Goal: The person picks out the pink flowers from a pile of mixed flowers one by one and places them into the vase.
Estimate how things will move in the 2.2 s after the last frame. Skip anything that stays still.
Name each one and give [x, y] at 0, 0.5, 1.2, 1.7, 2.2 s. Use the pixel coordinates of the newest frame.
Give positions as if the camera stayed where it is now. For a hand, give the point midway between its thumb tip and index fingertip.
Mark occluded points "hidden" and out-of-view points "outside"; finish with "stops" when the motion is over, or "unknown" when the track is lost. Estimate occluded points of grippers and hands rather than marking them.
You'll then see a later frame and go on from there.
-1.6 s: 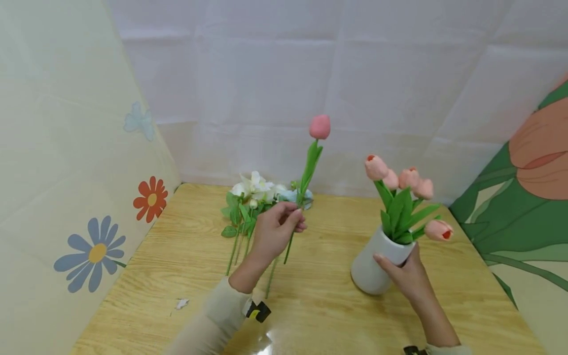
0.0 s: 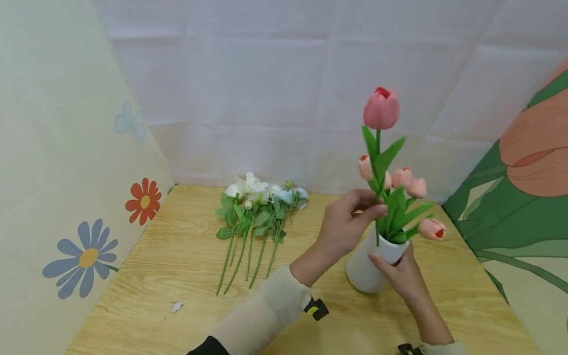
deep pink tulip: [379, 161] [398, 157] [411, 206] stops
left hand: [396, 204] [412, 200] [415, 210] [391, 215] [362, 221]

